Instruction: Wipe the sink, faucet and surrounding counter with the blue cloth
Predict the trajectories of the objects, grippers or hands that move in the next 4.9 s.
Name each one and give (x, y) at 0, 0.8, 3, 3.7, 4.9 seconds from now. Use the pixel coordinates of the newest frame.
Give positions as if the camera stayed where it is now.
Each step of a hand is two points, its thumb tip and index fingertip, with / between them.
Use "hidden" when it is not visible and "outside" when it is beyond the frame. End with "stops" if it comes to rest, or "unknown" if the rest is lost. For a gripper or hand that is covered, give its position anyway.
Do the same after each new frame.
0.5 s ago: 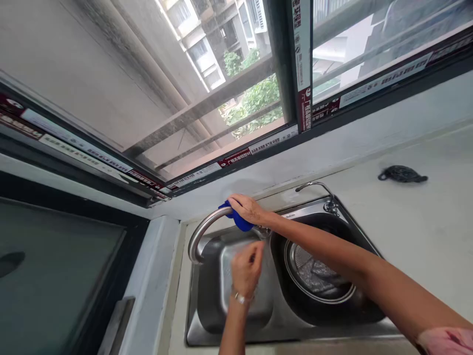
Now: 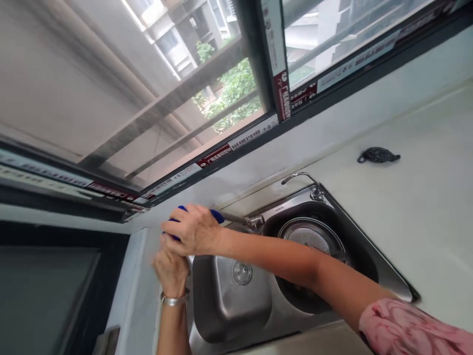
blue cloth: (194, 219) hidden (259, 217) (265, 217) (247, 216)

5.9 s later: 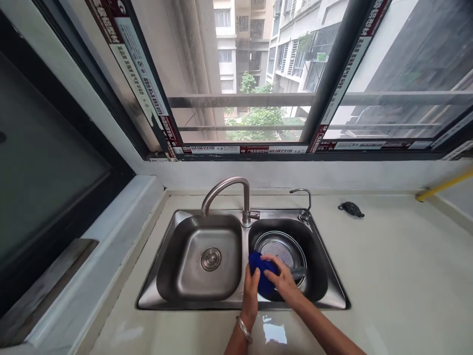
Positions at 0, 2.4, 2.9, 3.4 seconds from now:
blue cloth: (263, 272) (249, 208) (247, 211) (245, 213)
left hand: (255, 266)/(255, 259) (239, 203)/(238, 199) unknown
right hand: (265, 269)/(262, 259) (291, 258)/(284, 254) (227, 174)/(228, 187) (225, 174)/(227, 186)

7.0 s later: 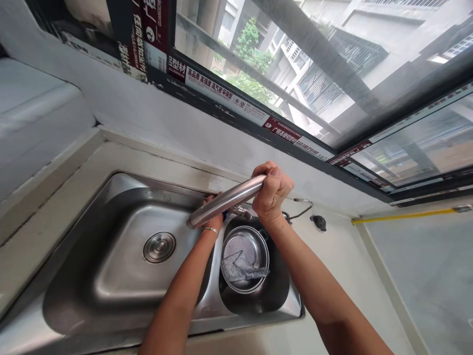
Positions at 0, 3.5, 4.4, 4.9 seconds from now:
blue cloth: hidden (229, 213) (242, 215) (227, 220)

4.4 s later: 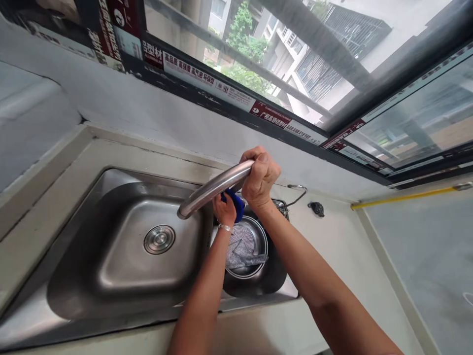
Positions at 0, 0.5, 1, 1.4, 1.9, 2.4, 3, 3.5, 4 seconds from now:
blue cloth: (236, 205) (223, 211) (223, 224) (224, 235) (212, 248) (216, 278) (211, 281) (217, 225) (230, 175)
right hand: (261, 155)/(238, 167) (259, 155)/(236, 166) (261, 156)/(241, 166) (246, 150)/(235, 161) (252, 148)/(239, 162) (245, 149)/(238, 162) (253, 154)/(236, 162) (263, 160)/(241, 169) (262, 165)/(239, 169)

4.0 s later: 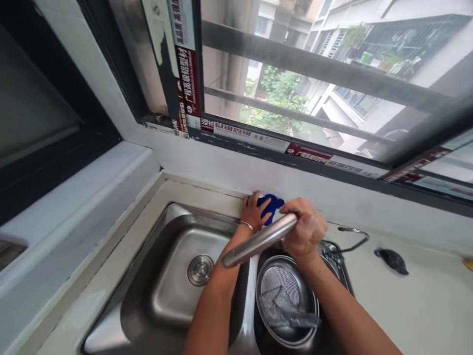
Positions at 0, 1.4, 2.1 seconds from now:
blue cloth: (269, 207) (173, 194) (182, 194)
left hand: (269, 211)/(268, 202) (184, 188)/(179, 188) (188, 190)/(187, 188)

